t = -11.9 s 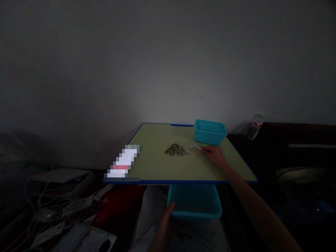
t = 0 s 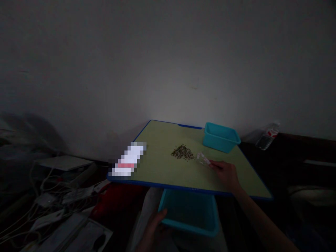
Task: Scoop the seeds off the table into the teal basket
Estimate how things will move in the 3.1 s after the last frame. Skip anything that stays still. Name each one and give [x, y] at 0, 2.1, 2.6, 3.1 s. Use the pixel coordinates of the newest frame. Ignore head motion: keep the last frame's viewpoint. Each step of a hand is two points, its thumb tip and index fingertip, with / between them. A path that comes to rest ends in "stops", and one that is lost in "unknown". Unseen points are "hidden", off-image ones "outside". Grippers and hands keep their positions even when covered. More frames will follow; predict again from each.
teal plastic basket: [189, 212] [185, 215] [184, 189] [184, 156]
small clear plastic scraper with white label: [204, 160] [192, 191] [229, 201] [223, 149]
left hand: [164, 206]/[164, 201] [159, 214]/[158, 209] unknown
right hand: [212, 165]/[208, 162] [204, 188]/[197, 189] [230, 212]/[224, 202] [215, 157]/[208, 155]

